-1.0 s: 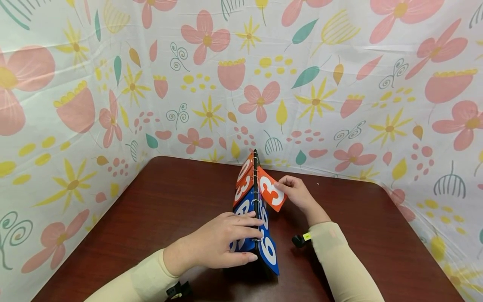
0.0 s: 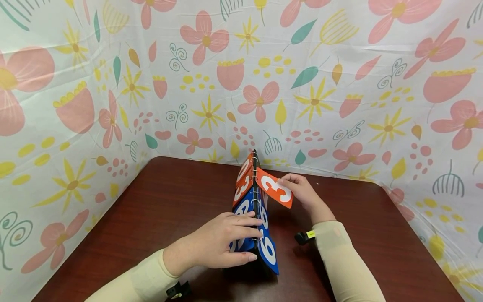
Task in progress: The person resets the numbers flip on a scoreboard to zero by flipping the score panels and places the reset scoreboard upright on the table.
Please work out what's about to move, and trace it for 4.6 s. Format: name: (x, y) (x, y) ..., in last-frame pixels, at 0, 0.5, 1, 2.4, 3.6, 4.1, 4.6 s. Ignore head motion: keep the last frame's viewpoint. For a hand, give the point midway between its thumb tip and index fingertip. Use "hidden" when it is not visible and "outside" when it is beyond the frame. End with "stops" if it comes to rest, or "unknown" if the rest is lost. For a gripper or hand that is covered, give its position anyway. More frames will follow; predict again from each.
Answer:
red score card (3 / 2): (274, 188) (278, 181) (280, 173) (274, 161) (273, 161) (272, 160) (266, 156)
right hand: (286, 181) (294, 168) (300, 159) (295, 156) (290, 158) (284, 161) (267, 172)

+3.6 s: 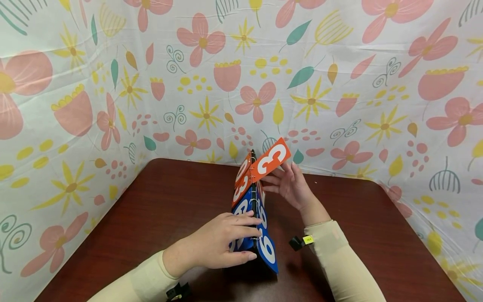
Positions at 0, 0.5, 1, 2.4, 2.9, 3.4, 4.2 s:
red score card (3 / 2): (271, 160) (269, 159) (264, 156) (229, 180) (237, 190) (241, 188) (241, 188)
right hand: (288, 157) (282, 160) (265, 172) (251, 178) (256, 177) (264, 174) (265, 176)

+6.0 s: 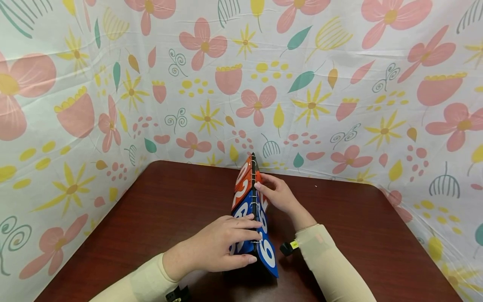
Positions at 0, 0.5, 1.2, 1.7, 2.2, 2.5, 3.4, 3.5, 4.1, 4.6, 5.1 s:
right hand: (264, 180) (264, 180) (264, 180) (265, 182) (266, 185) (266, 185) (265, 186) (265, 186) (265, 187) (267, 188) (281, 193)

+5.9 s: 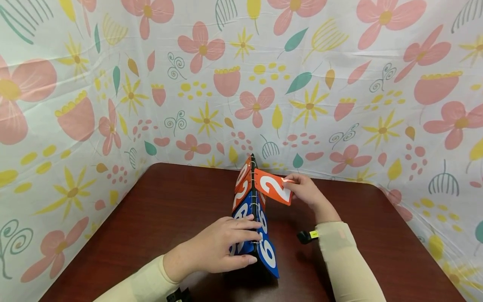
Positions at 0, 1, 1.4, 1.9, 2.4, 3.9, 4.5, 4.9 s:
red score card (2 / 1): (272, 187) (270, 163) (256, 158) (229, 183) (237, 193) (241, 192) stops
right hand: (290, 184) (279, 160) (261, 170) (252, 182) (255, 179) (269, 186) stops

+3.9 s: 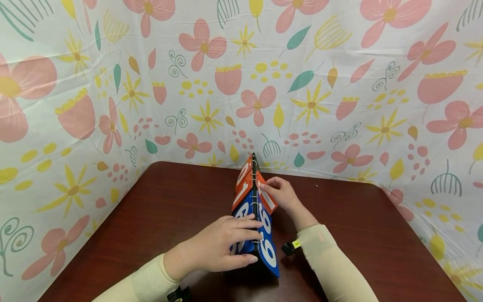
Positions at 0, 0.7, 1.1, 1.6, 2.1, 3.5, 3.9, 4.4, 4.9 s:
right hand: (270, 185) (273, 185) (273, 186) (272, 186) (273, 186) (274, 188) (274, 188) (275, 188) (279, 195)

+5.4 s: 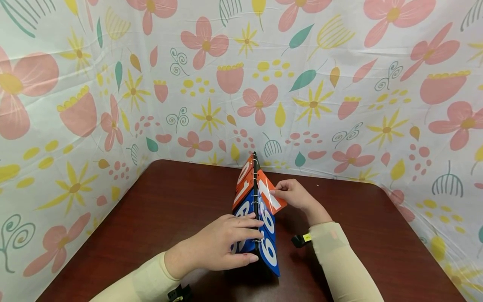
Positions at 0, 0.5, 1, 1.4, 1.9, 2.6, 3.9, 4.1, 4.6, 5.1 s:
red score card (1 / 0): (270, 191) (271, 191) (272, 191) (274, 190) (275, 191) (279, 178) (249, 160) (230, 176) (235, 186) (243, 190)
right hand: (280, 194) (283, 194) (283, 192) (291, 189) (297, 193) (303, 169) (258, 172) (256, 178) (257, 180) (268, 181)

